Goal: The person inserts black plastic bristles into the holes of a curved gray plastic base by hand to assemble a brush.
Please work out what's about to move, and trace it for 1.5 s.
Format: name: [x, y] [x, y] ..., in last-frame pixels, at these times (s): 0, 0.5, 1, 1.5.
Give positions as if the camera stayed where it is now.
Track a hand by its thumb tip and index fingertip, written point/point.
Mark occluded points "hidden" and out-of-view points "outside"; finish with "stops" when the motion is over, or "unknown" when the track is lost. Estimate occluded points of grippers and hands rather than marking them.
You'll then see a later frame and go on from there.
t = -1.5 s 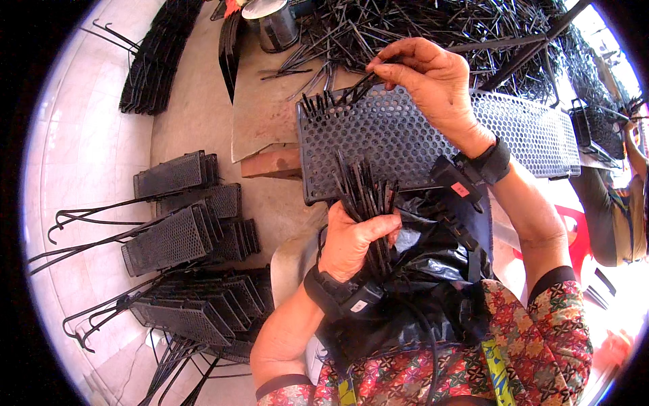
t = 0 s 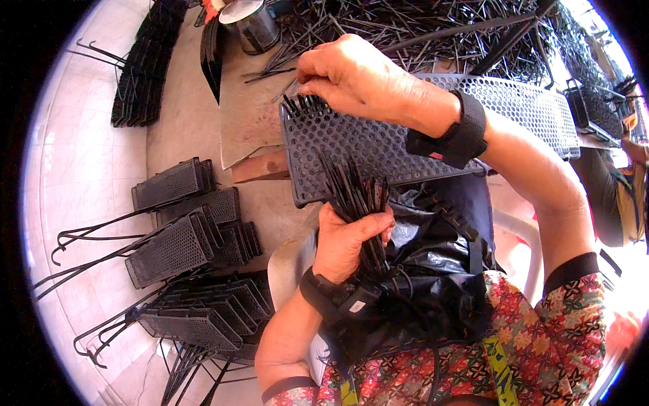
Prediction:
black plastic bristle: hidden hidden [394, 142] [380, 64]
right hand: [311, 91]/[311, 83] [351, 158]/[357, 143] [386, 122]/[388, 129] [381, 46]/[382, 47]

